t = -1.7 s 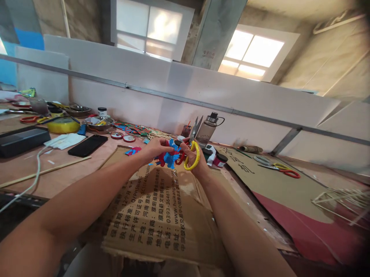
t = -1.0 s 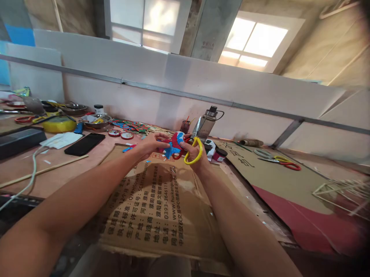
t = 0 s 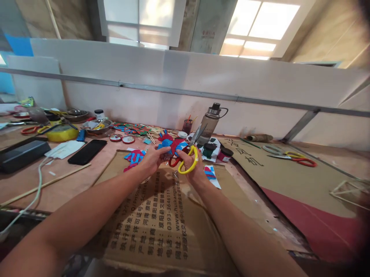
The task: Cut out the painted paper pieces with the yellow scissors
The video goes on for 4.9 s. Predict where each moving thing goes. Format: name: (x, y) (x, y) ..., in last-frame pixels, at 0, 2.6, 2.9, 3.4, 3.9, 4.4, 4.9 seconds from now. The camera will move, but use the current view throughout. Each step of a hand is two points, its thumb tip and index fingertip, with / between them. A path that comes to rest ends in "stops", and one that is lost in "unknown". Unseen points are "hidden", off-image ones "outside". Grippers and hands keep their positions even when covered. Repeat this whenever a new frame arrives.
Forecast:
yellow and red handled scissors: (190, 152) (174, 161) stops
red and blue painted paper figure: (172, 145) (160, 136) stops
left hand: (174, 148)/(167, 147) (165, 134)/(159, 135) (165, 133)/(159, 134) (166, 135)/(159, 139) stops
right hand: (176, 150)/(186, 153) (162, 154)/(167, 156) (160, 154)/(168, 156) (160, 153)/(170, 158) stops

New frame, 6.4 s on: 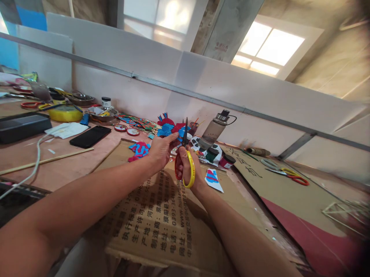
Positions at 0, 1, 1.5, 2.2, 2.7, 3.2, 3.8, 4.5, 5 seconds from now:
red and blue painted paper figure: (174, 129) (174, 122) (175, 122) stops
left hand: (182, 132)/(174, 133) (177, 128)/(167, 127) stops

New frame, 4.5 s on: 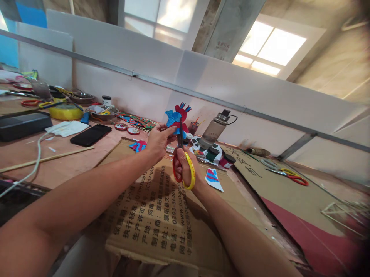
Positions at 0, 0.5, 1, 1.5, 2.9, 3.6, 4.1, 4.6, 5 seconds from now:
left hand: (179, 126)/(168, 125) (179, 126)/(168, 126) (181, 128)/(171, 127) (183, 127)/(171, 127) (181, 124)/(174, 122) stops

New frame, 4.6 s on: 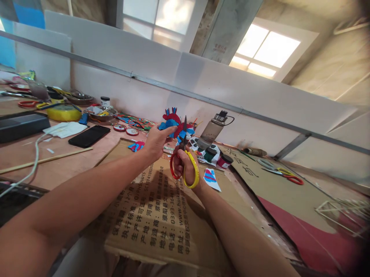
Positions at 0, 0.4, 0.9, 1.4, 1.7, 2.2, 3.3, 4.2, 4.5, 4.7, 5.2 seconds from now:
red and blue painted paper figure: (176, 126) (178, 129) (180, 131) (183, 133) (184, 135) (185, 135) (182, 135) (174, 141) stops
left hand: (180, 127)/(171, 126) (179, 124)/(171, 125) (181, 128)/(174, 125) (183, 132)/(174, 130) (186, 135)/(177, 132) (185, 138)/(177, 133) (182, 132)/(177, 132) (179, 130)/(173, 133) stops

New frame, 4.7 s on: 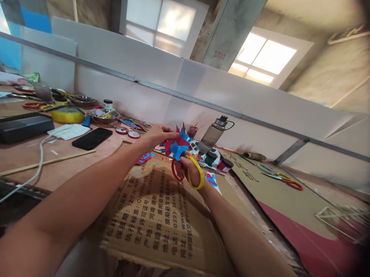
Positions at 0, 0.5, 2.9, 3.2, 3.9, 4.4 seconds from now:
red and blue painted paper figure: (177, 145) (178, 146) (176, 145) (183, 145) stops

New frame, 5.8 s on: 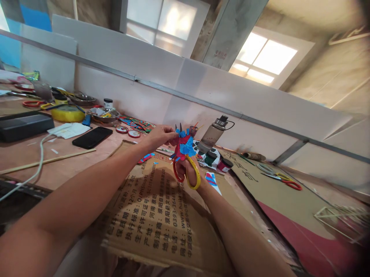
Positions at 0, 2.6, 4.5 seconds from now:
yellow and red handled scissors: (185, 162) (184, 163) (202, 150)
red and blue painted paper figure: (184, 145) (184, 147) (182, 157)
left hand: (180, 135)/(176, 140) (180, 136)/(176, 140) (183, 156)/(182, 151)
right hand: (176, 160)/(182, 173) (175, 158)/(182, 173) (191, 147)/(197, 143)

